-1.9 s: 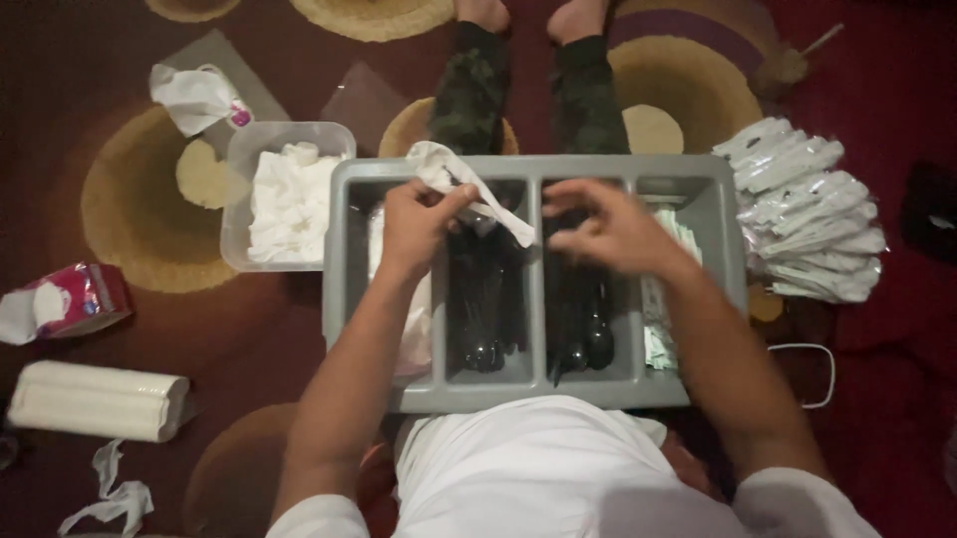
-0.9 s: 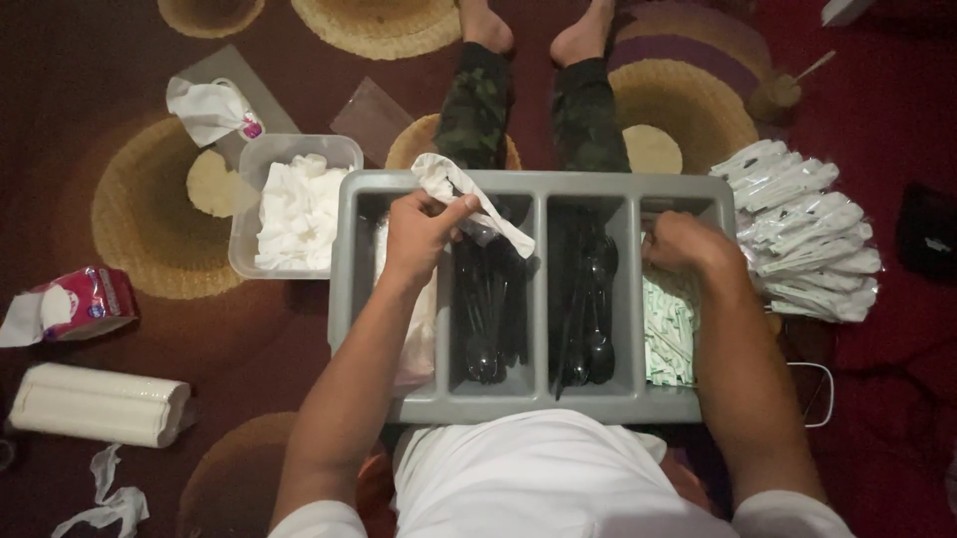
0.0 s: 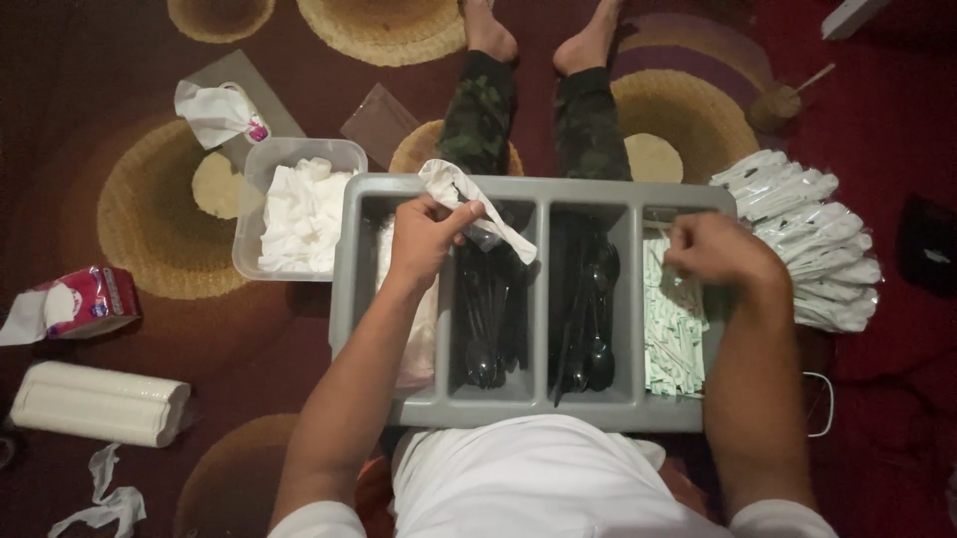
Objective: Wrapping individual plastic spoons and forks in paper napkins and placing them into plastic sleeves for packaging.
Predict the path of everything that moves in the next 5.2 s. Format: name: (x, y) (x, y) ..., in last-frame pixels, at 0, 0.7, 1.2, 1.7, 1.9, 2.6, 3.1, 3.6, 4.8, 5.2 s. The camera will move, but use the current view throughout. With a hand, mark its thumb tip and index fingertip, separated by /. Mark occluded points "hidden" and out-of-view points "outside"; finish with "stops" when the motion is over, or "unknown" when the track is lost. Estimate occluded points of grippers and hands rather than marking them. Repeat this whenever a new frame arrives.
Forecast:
napkin-wrapped cutlery in clear sleeve: (478, 208) (476, 199) (477, 198) (486, 206) (486, 206) (494, 210) (503, 214) (507, 216) (485, 203) (488, 206)
green and white toothpick packet: (659, 226) (575, 236) (541, 254) (539, 255) (539, 255) (534, 252) (533, 250) (534, 250) (520, 234) (517, 231)
left hand: (488, 199)/(470, 213) (483, 192)/(464, 210) (483, 196)/(464, 215) (499, 202)/(477, 217) (500, 204)/(478, 220) (508, 211)/(490, 220) (516, 220)/(497, 226) (522, 226)/(501, 233) (494, 211)/(473, 223) (496, 213)/(473, 224)
right hand: (669, 260)/(682, 266) (586, 262)/(589, 242) (555, 275)/(556, 260) (552, 272)/(555, 261) (552, 274)/(553, 263) (552, 269)/(553, 259) (550, 266)/(555, 255) (547, 265)/(556, 254) (543, 261)/(543, 244) (539, 256)/(534, 253)

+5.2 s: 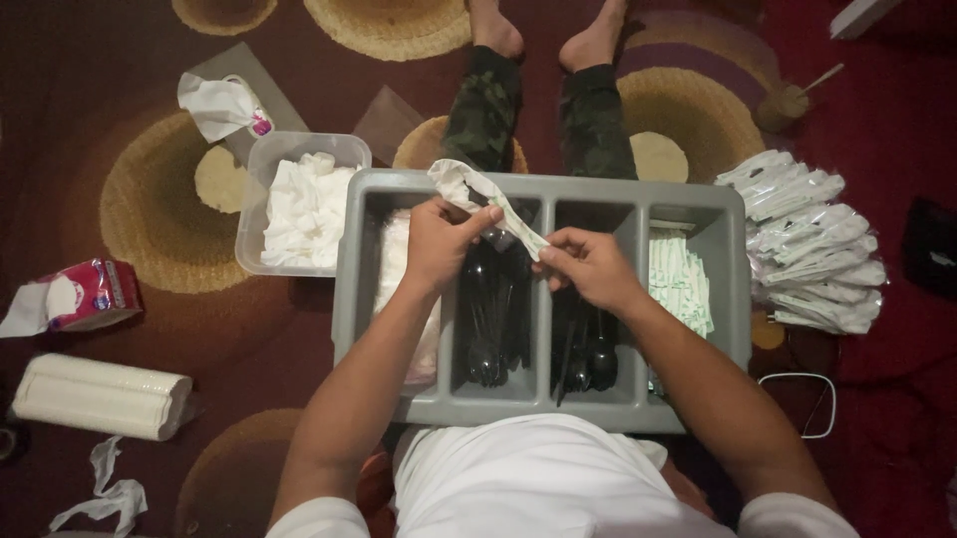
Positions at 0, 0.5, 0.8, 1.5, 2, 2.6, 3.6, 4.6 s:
napkin-wrapped cutlery in clear sleeve: (490, 203) (492, 200) (490, 196) (490, 195) (491, 195) (487, 190) (530, 229) (548, 273)
left hand: (499, 210)/(475, 221) (516, 223)/(498, 227) (523, 230)/(510, 228) (511, 210)/(494, 222) (523, 219)/(510, 226) (529, 231)/(518, 232) (539, 280)/(527, 278) (537, 323)/(526, 316)
right hand: (542, 253)/(538, 251) (542, 252)/(540, 256) (545, 248)/(541, 254) (546, 250)/(542, 254) (545, 250)/(544, 255) (539, 251)/(547, 238) (611, 200)/(580, 205) (595, 217)/(589, 221)

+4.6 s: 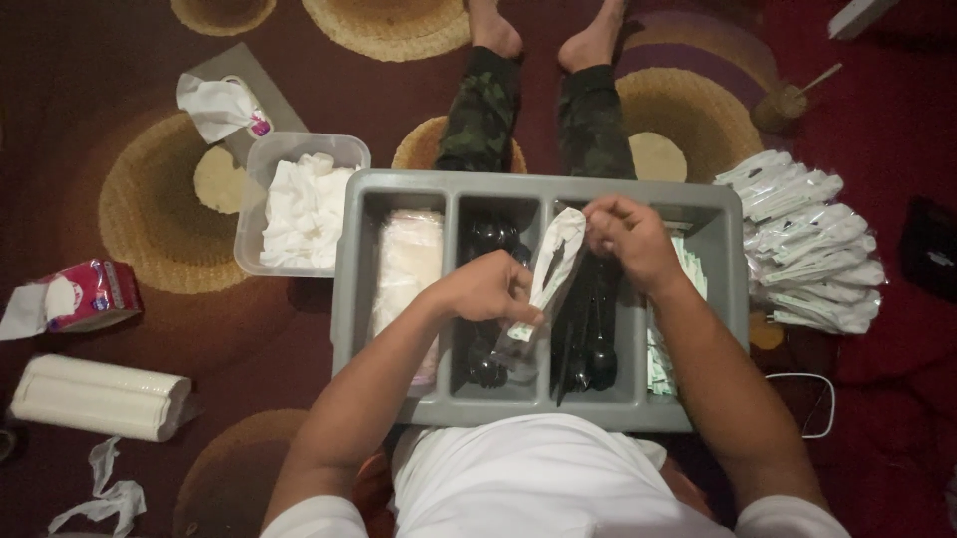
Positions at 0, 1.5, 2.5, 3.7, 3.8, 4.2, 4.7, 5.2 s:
napkin-wrapped cutlery in clear sleeve: (549, 272) (552, 302) (555, 300) (551, 285) (541, 258) (530, 225) (532, 228) (542, 220)
left hand: (537, 322)/(527, 315) (531, 342)/(520, 335) (530, 344)/(516, 338) (525, 330)/(511, 324) (531, 308)/(517, 302) (535, 274)/(515, 274) (537, 278)/(525, 275) (533, 271)/(528, 265)
right hand: (595, 216)/(589, 220) (570, 257)/(565, 219) (570, 266)/(569, 242) (605, 205)/(601, 201) (613, 199)/(609, 199) (581, 262)/(558, 228) (568, 284)/(537, 248) (563, 263)/(544, 230)

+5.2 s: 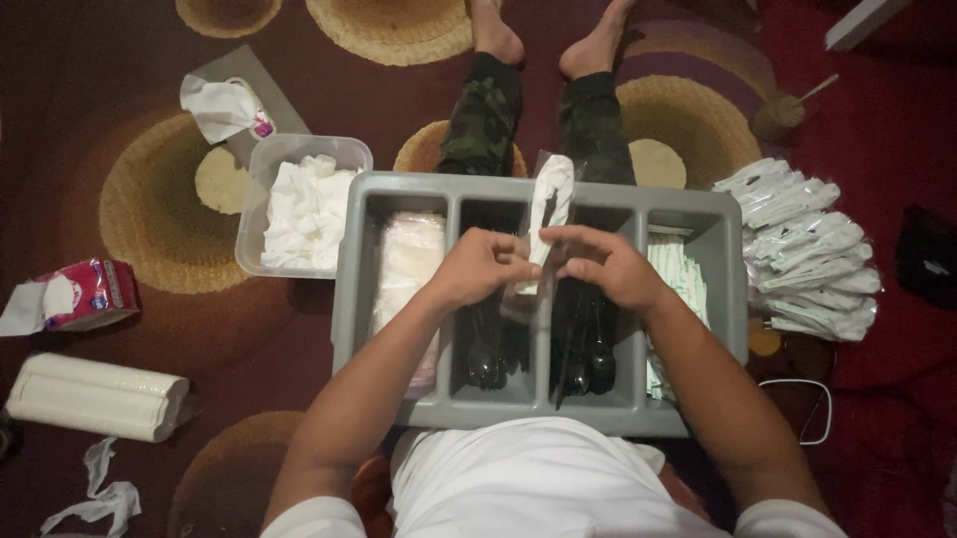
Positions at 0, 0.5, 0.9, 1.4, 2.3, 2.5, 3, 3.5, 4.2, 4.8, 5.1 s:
napkin-wrapped cutlery in clear sleeve: (546, 224) (556, 222) (558, 224) (556, 224) (569, 217) (576, 211) (588, 205) (594, 201) (606, 195) (700, 55) (668, 95)
left hand: (535, 275)/(531, 268) (538, 274)/(532, 262) (543, 284)/(541, 271) (544, 281)/(539, 267) (541, 283)/(537, 278) (542, 280)/(537, 279) (539, 273)/(536, 276) (538, 268)/(535, 268) (521, 235)/(508, 216) (368, 269)/(324, 235) (297, 317)/(249, 292)
right hand: (566, 268)/(548, 234) (567, 249)/(575, 199) (563, 243)/(584, 184) (561, 246)/(585, 188) (568, 239)/(565, 209) (577, 231)/(575, 202) (596, 218)/(592, 190) (603, 215)/(597, 189) (616, 206)/(610, 179) (715, 78)/(721, 35) (657, 114)/(663, 85)

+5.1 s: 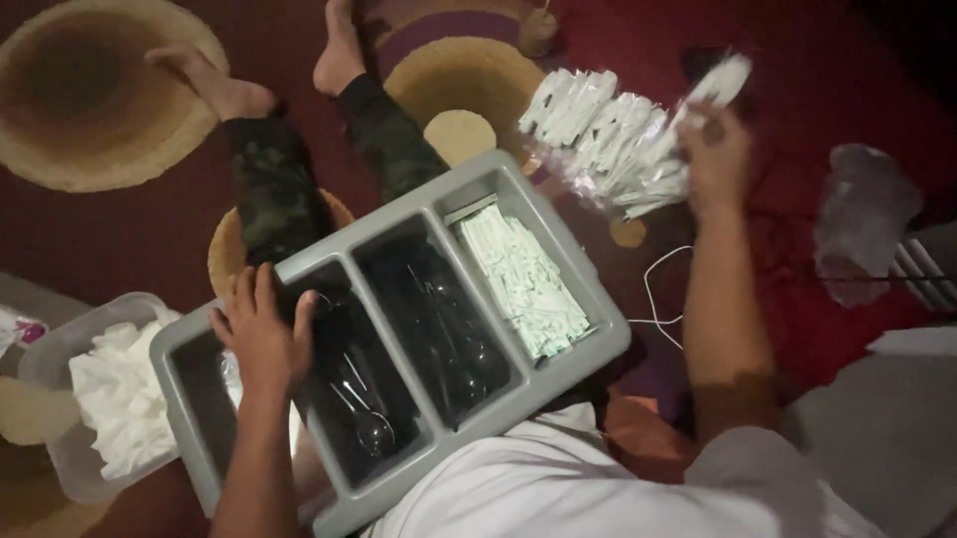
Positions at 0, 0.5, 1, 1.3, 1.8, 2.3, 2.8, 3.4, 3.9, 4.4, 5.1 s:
napkin-wrapped cutlery in clear sleeve: (694, 114) (615, 127) hidden hidden hidden hidden hidden hidden hidden hidden hidden
gray four-compartment cutlery tray: (392, 344) (392, 344) (400, 361) (421, 363) (465, 350) (482, 325) (539, 324) (581, 316) (582, 309) (558, 336) (540, 331)
white paper napkin: hidden hidden hidden hidden hidden hidden hidden hidden hidden (385, 146) (545, 283)
left hand: (311, 297)/(267, 268) (304, 300)/(257, 270) (337, 289)/(295, 250) (379, 290)/(335, 228) (420, 281)/(389, 208) (436, 267)/(416, 201) (501, 235)/(489, 188) (335, 151)/(332, 150) (288, 180)/(292, 186) (369, 145)/(368, 138) (545, 268)/(548, 269)
right hand: (682, 132)/(689, 104) (608, 130)/(641, 90) (624, 214)/(622, 181) (576, 222)/(571, 185) (502, 239)/(509, 210) (513, 208)/(520, 212) (570, 216)/(589, 212) (613, 219)/(635, 219) (613, 220)/(631, 215) (594, 240)/(620, 229) (595, 232)/(608, 206)

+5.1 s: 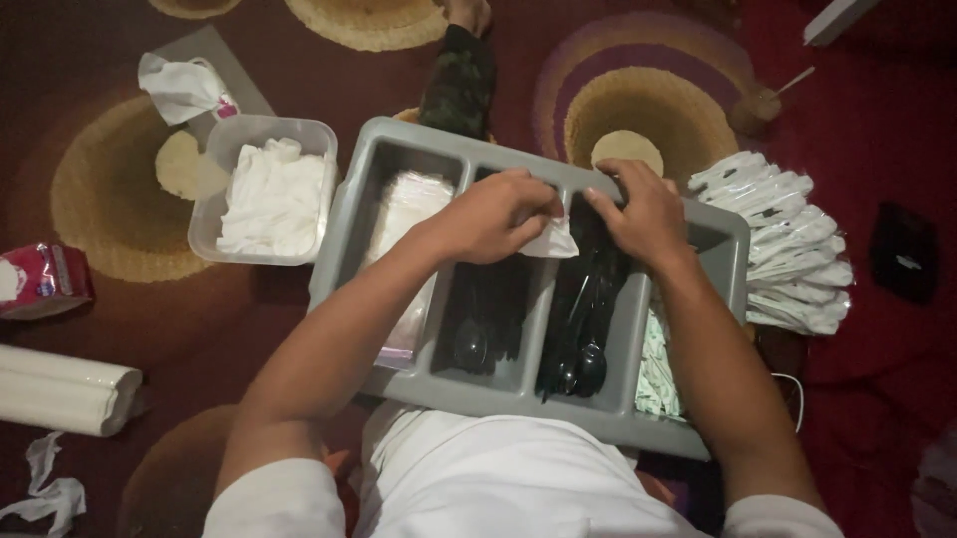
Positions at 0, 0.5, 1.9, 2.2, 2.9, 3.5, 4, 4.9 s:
white paper napkin: (549, 236) (540, 237) (553, 234) (556, 226) (555, 246) (541, 216) (558, 204) (563, 195)
left hand: (548, 220)/(551, 222) (534, 217)/(546, 215) (541, 205)/(554, 194) (539, 196)/(557, 179) (566, 200)/(563, 209) (524, 149)/(520, 148) (523, 145)/(523, 150) (512, 127)/(508, 134)
right hand: (590, 191)/(601, 165) (591, 194)/(602, 169) (571, 242)/(571, 223) (574, 228)/(577, 212) (567, 229)/(574, 220) (580, 228)/(583, 224) (629, 193)/(622, 194) (653, 178)/(655, 177)

